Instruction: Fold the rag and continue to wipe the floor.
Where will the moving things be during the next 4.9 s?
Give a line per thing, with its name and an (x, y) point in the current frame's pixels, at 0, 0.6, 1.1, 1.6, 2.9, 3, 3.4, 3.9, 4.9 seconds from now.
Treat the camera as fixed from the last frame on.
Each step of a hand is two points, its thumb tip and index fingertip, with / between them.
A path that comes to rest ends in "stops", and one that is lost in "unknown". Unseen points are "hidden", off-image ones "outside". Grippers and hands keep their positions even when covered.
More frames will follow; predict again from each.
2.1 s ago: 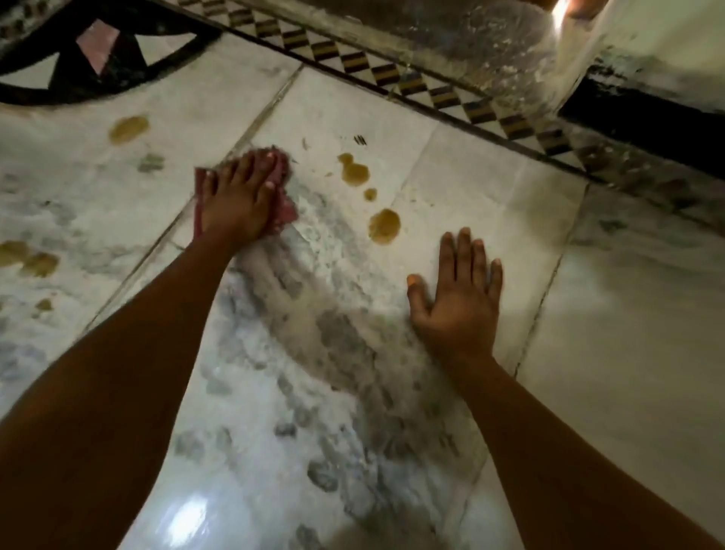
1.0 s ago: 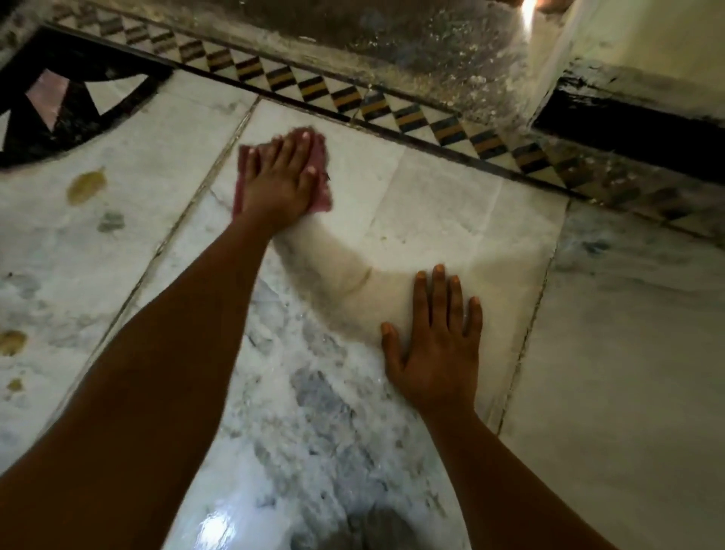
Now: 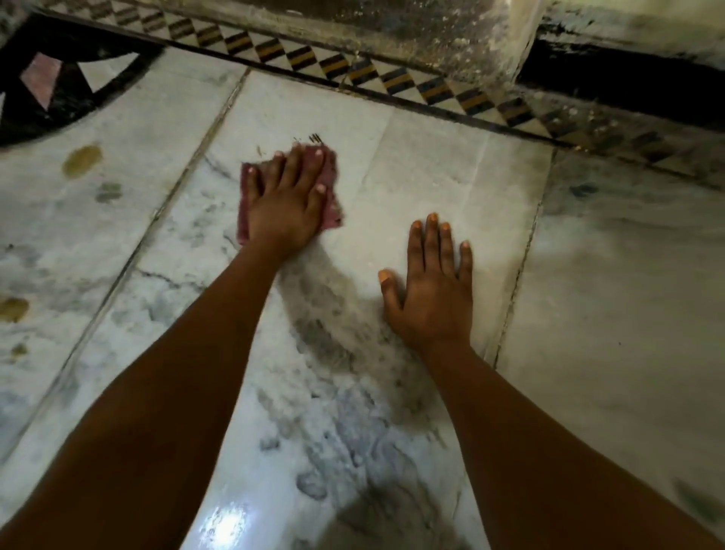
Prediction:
pink rag with star pattern: (290, 193) (284, 214) (255, 245) (274, 394) outside outside outside outside (12, 299)
left hand: (319, 185)/(315, 148) (310, 204)/(304, 167) (285, 236)/(275, 202) (297, 374)/(310, 342) (27, 326)/(10, 296) (29, 318)/(12, 290) (0, 339)/outside outside (30, 298)/(46, 260)
right hand: (387, 268)/(421, 222) (388, 269)/(422, 220) (390, 265)/(420, 221) (389, 331)/(418, 271) (84, 328)/(105, 275) (88, 329)/(110, 277) (81, 329)/(101, 274) (59, 295)/(78, 242) (68, 293)/(82, 239)

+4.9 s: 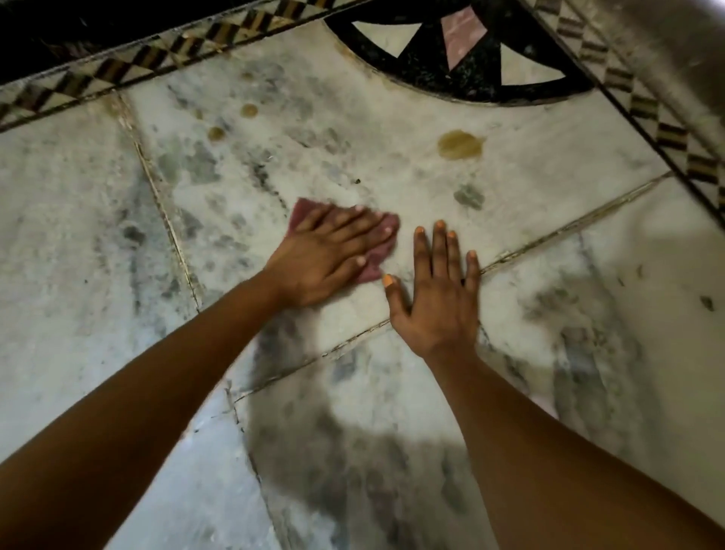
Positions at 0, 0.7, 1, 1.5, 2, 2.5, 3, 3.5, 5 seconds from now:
pink rag with star pattern: (342, 240) (226, 232) (256, 293) (177, 155) (207, 132) (283, 82) (273, 58) (203, 118) (448, 131)
left hand: (363, 257)/(386, 223) (258, 234)/(262, 194) (287, 303)/(297, 255) (198, 140)/(172, 108) (231, 126)/(228, 90) (315, 78)/(310, 47) (300, 48)/(295, 23) (233, 111)/(228, 80) (484, 133)/(488, 103)
right hand: (393, 275)/(424, 227) (391, 276)/(424, 232) (379, 267)/(418, 214) (331, 219)/(364, 174) (331, 219)/(364, 178) (333, 224)/(367, 185) (331, 221)/(365, 185) (330, 220)/(364, 178) (497, 252)/(522, 211)

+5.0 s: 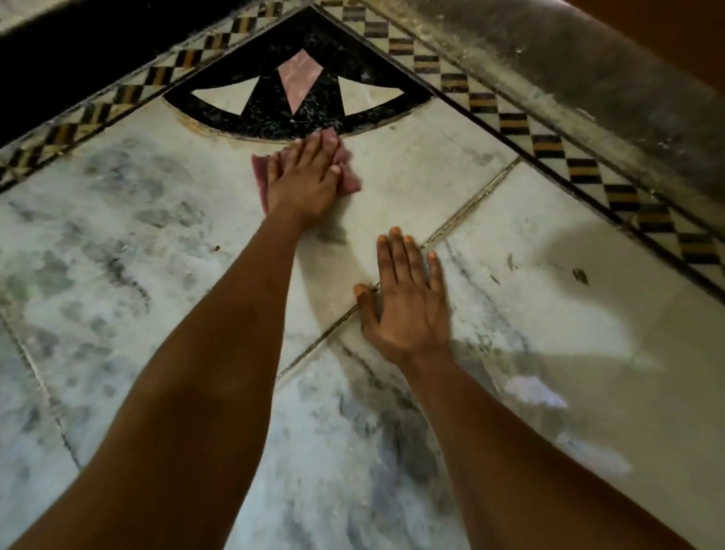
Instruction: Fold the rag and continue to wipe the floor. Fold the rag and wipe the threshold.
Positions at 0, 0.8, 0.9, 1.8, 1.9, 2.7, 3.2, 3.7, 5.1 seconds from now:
pink rag with star pattern: (304, 172) (291, 276) (260, 271) (384, 135) (398, 166) (272, 198) (261, 342) outside hidden
left hand: (335, 167)/(334, 137) (318, 288)/(332, 251) (285, 281)/(290, 241) (413, 134)/(412, 104) (427, 168)/(434, 138) (303, 193)/(304, 159) (288, 349)/(301, 295) (82, 518)/(143, 496) unknown
right hand: (363, 284)/(385, 234) (363, 282)/(388, 233) (362, 282)/(389, 234) (364, 280)/(406, 236) (365, 280)/(405, 238) (364, 280)/(407, 231) (364, 299)/(407, 248) (322, 484)/(365, 401) unknown

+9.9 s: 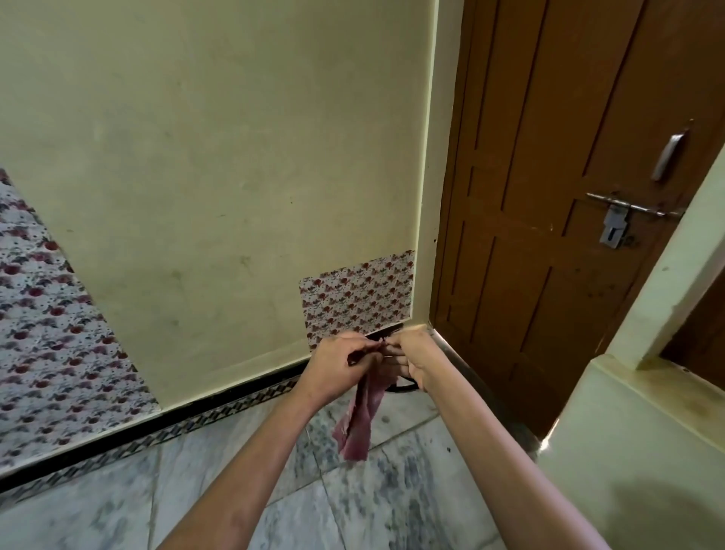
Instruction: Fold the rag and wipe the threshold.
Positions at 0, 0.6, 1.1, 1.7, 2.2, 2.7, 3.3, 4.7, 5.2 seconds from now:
pink rag with star pattern: (364, 403) (362, 372) (387, 346) (380, 351) (382, 296) (364, 341) (376, 358) (352, 374) (357, 403)
left hand: (380, 354)/(380, 343) (347, 315)/(360, 311) (355, 310)/(365, 315) (392, 305)/(412, 303) (358, 244)/(370, 219) (319, 301)/(327, 270) (382, 334)/(382, 318) (331, 368)/(334, 377) (339, 401)/(348, 400)
right hand: (390, 342)/(382, 346) (371, 356)/(371, 352) (385, 299)/(386, 294) (414, 297)/(410, 290) (418, 339)/(394, 337) (402, 358)/(408, 345) (389, 312)/(376, 329) (362, 350)/(362, 357) (371, 369)/(361, 378)

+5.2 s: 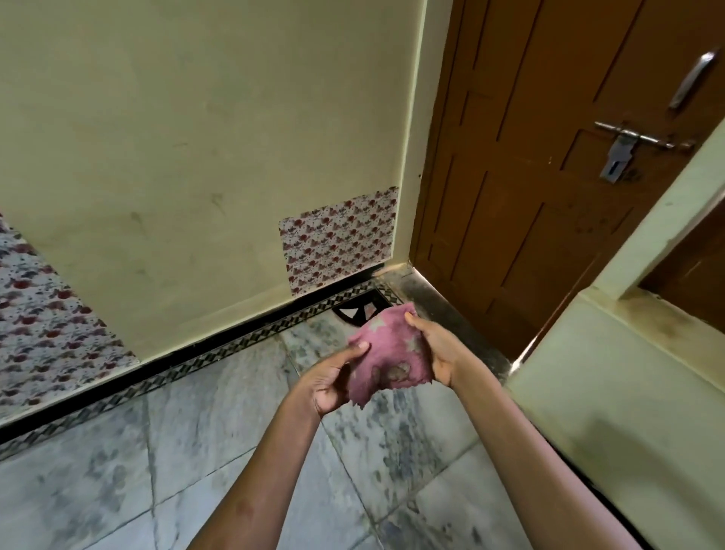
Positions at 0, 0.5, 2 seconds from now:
pink rag with star pattern: (389, 352) (484, 354) (675, 314)
left hand: (371, 351)/(376, 349) (461, 338)/(458, 313) (665, 299)/(668, 290)
right hand: (401, 316)/(390, 326) (502, 353)/(498, 346) (693, 331)/(693, 319)

